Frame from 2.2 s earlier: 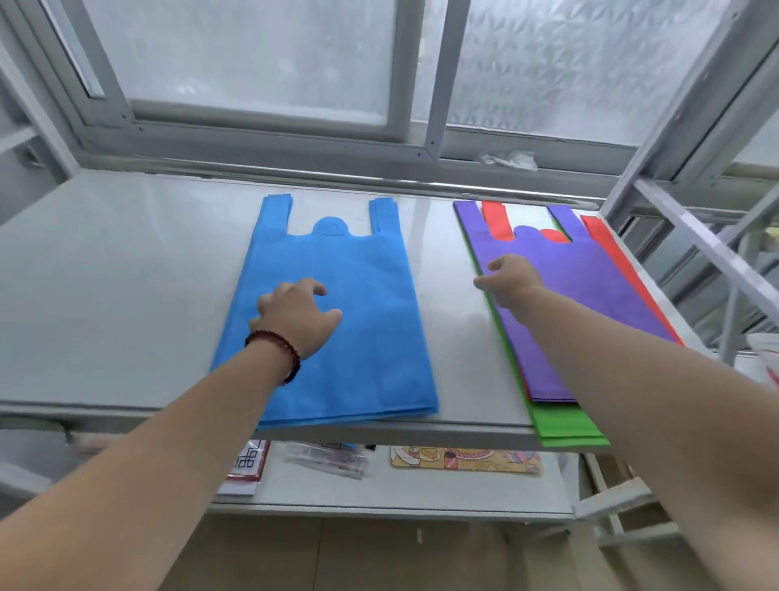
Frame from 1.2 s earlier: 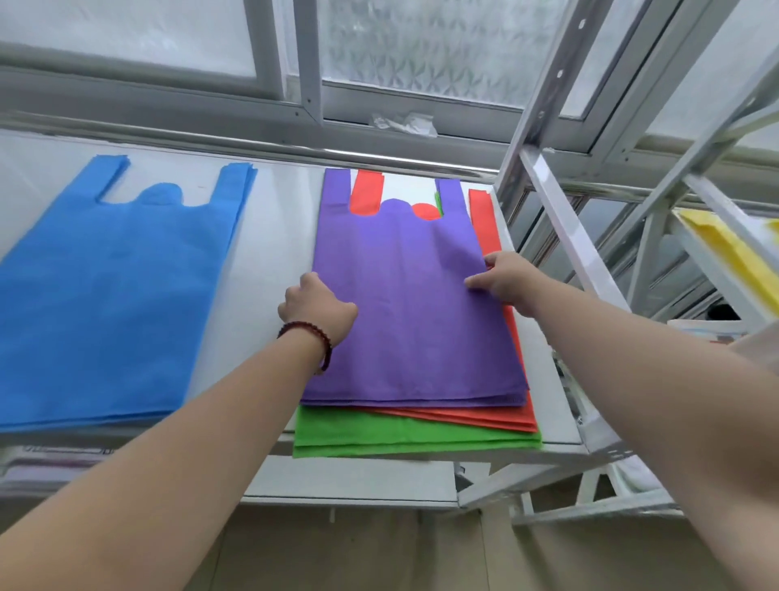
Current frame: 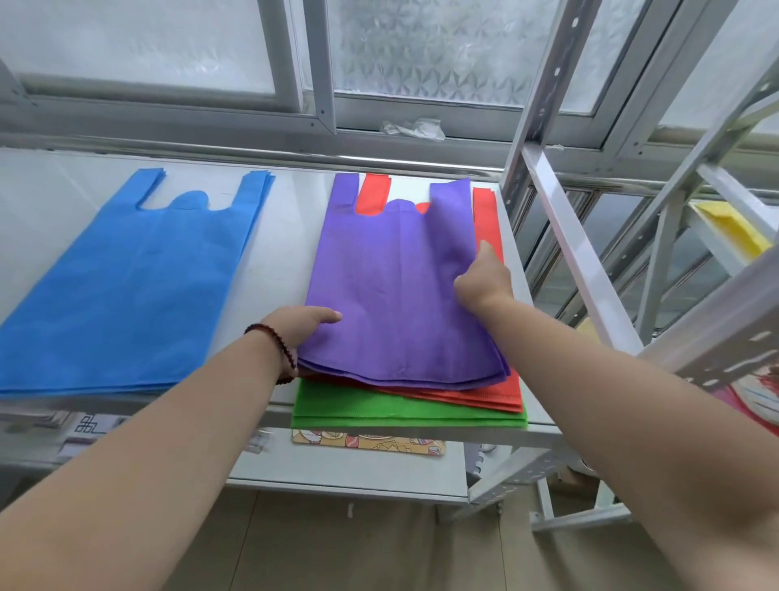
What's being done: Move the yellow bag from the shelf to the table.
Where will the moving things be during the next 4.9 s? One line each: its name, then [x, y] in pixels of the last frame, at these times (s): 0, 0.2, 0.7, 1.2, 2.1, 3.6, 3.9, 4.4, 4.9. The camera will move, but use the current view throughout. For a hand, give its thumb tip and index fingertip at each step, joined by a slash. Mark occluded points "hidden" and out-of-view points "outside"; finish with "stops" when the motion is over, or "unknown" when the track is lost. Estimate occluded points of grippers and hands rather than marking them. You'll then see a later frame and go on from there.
purple bag stack: [397, 290] [404, 302] [391, 355] [390, 367] [778, 570] outside outside outside outside
left hand: [344, 318]/[334, 324] [330, 308]/[340, 329] [316, 395]/[322, 396] [290, 404]/[297, 389] outside outside outside outside outside
right hand: [468, 281]/[476, 255] [471, 305]/[465, 294] [424, 297]/[440, 303] [443, 308]/[437, 290] unknown

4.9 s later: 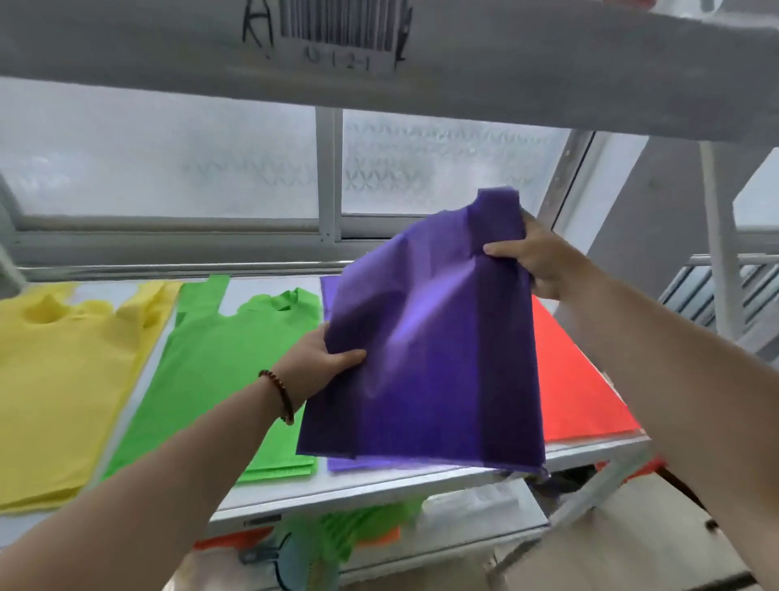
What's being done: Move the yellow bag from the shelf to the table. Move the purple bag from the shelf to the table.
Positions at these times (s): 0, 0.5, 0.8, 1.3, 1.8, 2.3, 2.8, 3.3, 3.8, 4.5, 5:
purple bag stack: [432, 335] [396, 380] [402, 379] [346, 372] stops
left hand: [371, 361]/[369, 335] [341, 391]/[322, 384] [352, 390]/[324, 387] [218, 364]/[189, 333] outside unknown
right hand: [483, 251]/[481, 212] [436, 356]/[440, 348] [449, 342]/[447, 335] [328, 313]/[307, 285] outside unknown

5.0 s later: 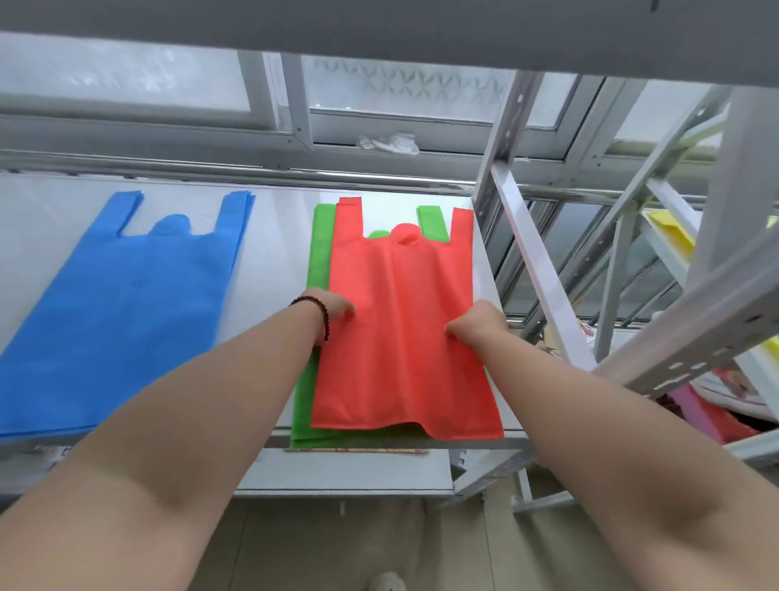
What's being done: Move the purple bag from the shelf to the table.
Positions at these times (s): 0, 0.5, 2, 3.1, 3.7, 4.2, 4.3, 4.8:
red bag stack: [402, 329] [406, 337] [475, 472] outside outside outside outside outside
left hand: [355, 308]/[332, 308] [355, 356]/[357, 332] [350, 477]/[357, 475] outside outside outside outside outside
right hand: [454, 328]/[464, 320] [444, 336]/[456, 331] [643, 373]/[661, 351] outside outside outside outside outside

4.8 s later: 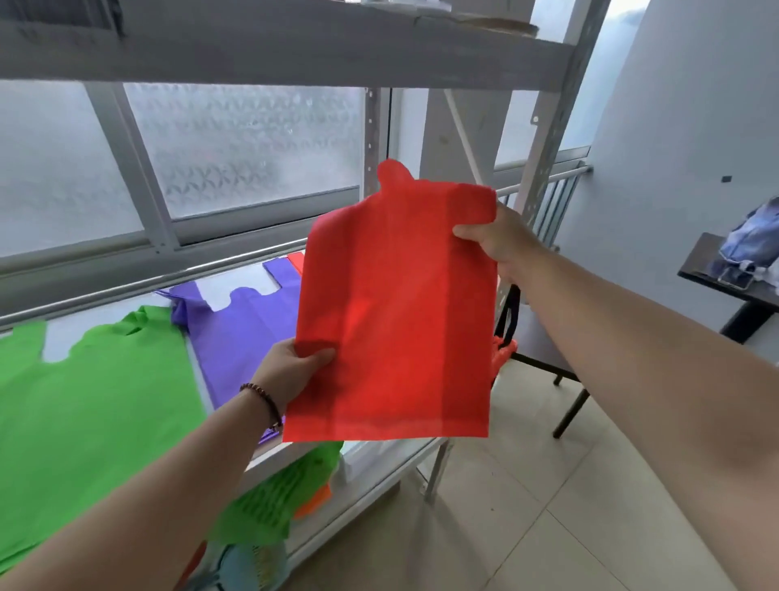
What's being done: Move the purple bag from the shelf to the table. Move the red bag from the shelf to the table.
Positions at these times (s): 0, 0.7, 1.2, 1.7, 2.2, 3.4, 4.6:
red bag stack: [396, 311] [400, 276] [389, 306] [361, 289] stops
left hand: [335, 352]/[336, 348] [376, 311]/[369, 308] [360, 325]/[347, 322] [283, 304]/[253, 291] outside unknown
right hand: [450, 231]/[456, 205] [405, 218]/[429, 190] [420, 277]/[418, 276] [341, 260]/[320, 241] [52, 378]/outside unknown

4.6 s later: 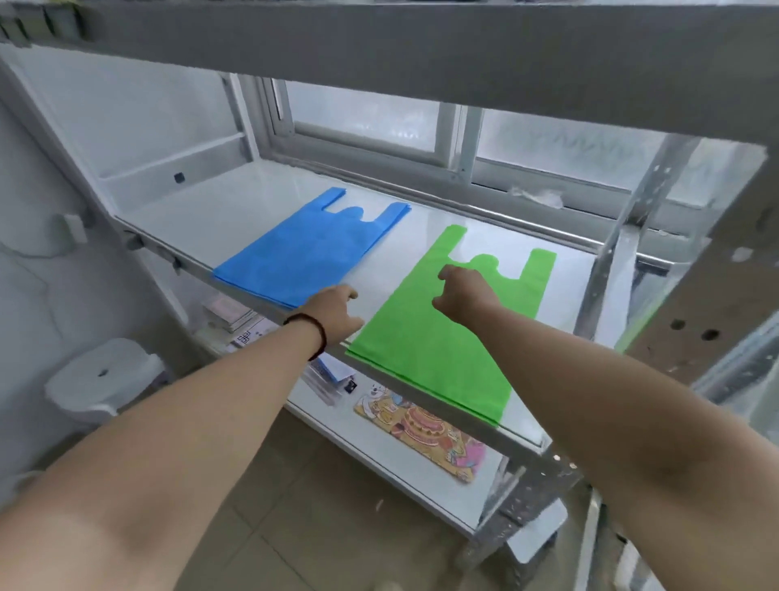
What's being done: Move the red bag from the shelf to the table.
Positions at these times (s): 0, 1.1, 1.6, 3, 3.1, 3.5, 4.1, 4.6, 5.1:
green bag stack: [444, 335] [448, 327] [429, 287] outside outside outside hidden hidden outside
left hand: [360, 319]/[352, 292] [410, 313]/[390, 301] [390, 275]/[390, 270] [440, 464]/[456, 456] [492, 508]/[507, 497] outside outside outside outside
right hand: [440, 298]/[442, 280] [506, 304]/[524, 307] [503, 257]/[507, 253] outside outside unknown

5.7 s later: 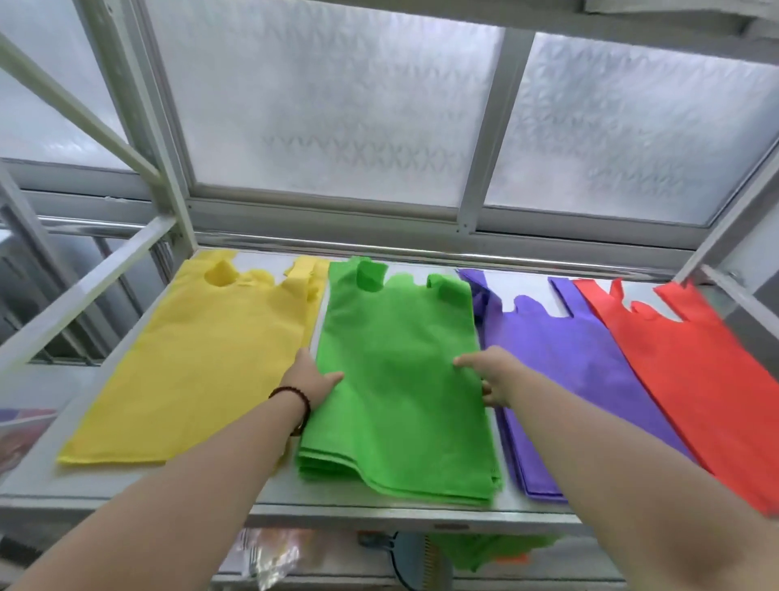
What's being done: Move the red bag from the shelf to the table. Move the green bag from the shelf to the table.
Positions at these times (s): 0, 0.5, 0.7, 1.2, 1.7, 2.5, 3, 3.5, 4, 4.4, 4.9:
yellow bag stack: [207, 363] [207, 363] [207, 363] [207, 363] [207, 363] [214, 365] [180, 414] [178, 425] [176, 423] [164, 427] [190, 392]
left hand: [342, 373]/[310, 350] [332, 382]/[333, 348] [329, 370]/[317, 347] [335, 461]/[328, 431] [156, 451]/[153, 434] [122, 420]/[123, 426] [69, 482]/[78, 489] [55, 496]/[67, 509] [50, 535]/[57, 534] [24, 586]/[37, 506] [74, 511]/[78, 459]
right hand: [453, 366]/[460, 368] [473, 376]/[471, 372] [473, 374]/[476, 370] [414, 456]/[427, 417] [269, 451]/[286, 413] [247, 427]/[259, 441] [232, 483]/[234, 485] [227, 502]/[221, 515] [210, 542]/[208, 525] [195, 558]/[236, 462] [247, 477]/[242, 452]

